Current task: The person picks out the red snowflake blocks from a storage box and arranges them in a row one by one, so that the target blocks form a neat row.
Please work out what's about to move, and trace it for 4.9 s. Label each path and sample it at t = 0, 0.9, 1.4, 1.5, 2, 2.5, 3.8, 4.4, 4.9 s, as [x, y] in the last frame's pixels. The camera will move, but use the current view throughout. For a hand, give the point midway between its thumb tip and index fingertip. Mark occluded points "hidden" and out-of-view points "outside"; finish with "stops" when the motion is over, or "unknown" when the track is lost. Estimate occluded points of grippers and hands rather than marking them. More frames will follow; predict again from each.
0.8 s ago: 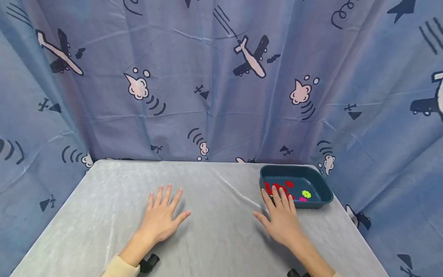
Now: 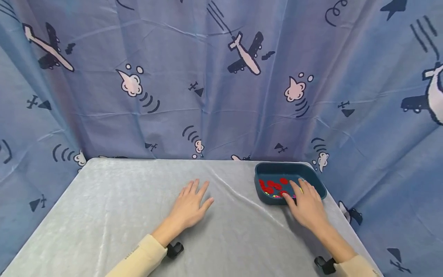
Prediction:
dark teal storage box: [289, 183] [289, 183] [289, 183] [290, 183] [289, 183] [288, 182] [251, 185] [223, 187] [208, 191]
left hand: [218, 190] [248, 177] [264, 178] [266, 179] [273, 181] [269, 179] [229, 181] [200, 186] [183, 190]
right hand: [294, 187] [320, 180] [322, 183] [323, 184] [324, 186] [323, 184] [288, 186] [262, 188] [246, 192]

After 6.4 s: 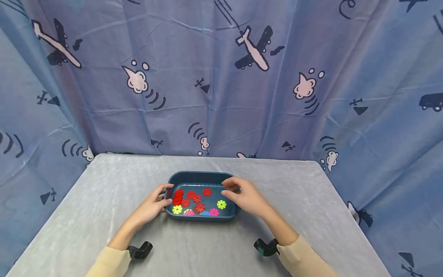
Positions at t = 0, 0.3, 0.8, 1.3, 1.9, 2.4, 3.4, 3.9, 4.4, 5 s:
red snowflake block: [200, 208] [200, 208] [200, 208] [200, 208] [200, 207] [200, 207] [216, 188] [238, 177] [243, 179] [244, 183]
right hand: [229, 188] [220, 191] [211, 199] [207, 206] [208, 206] [209, 203] [226, 187] [248, 176] [254, 178] [254, 180]

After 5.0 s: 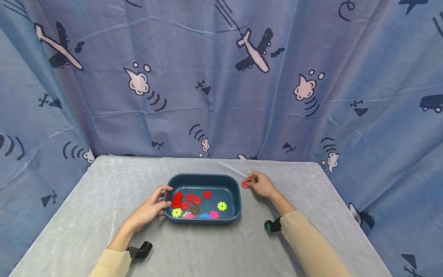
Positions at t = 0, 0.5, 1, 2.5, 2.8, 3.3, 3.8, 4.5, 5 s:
right hand: [255, 182] [254, 175] [237, 175] [214, 194] [214, 195] [213, 198] [213, 198] [212, 193] [222, 187]

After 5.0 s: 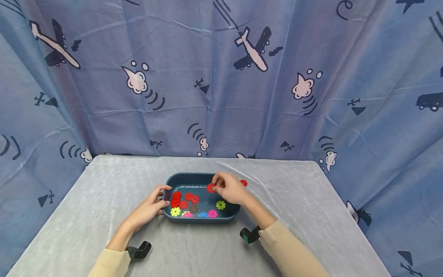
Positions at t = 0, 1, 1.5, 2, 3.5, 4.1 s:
red snowflake block: [211, 188] [250, 179] [252, 183] stops
right hand: [221, 186] [260, 178] [261, 181] [262, 180] [219, 181] [204, 190]

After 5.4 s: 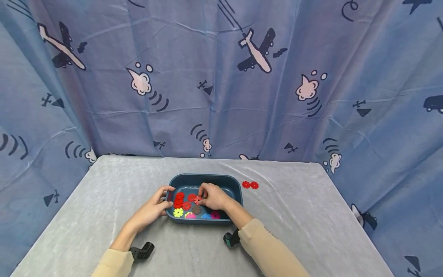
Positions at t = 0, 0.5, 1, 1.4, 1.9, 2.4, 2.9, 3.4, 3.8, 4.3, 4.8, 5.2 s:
red snowflake block: [198, 200] [198, 198] [200, 194] [210, 191] [232, 181] [256, 176] [263, 181] [263, 186] stops
right hand: [206, 199] [207, 197] [208, 194] [218, 190] [242, 180] [265, 175] [272, 181] [272, 184] [272, 183] [270, 179] [253, 173] [233, 177]

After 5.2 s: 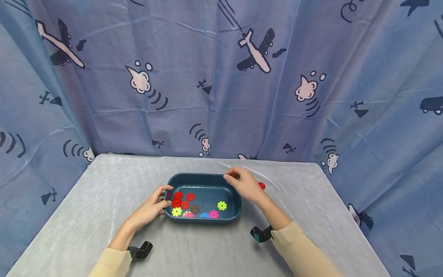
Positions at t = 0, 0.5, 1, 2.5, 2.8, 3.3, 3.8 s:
red snowflake block: [190, 197] [190, 197] [190, 197] [192, 196] [192, 195] [192, 192] [198, 189]
right hand: [232, 177] [211, 184] [202, 189] [200, 195] [201, 194] [200, 192] [208, 188]

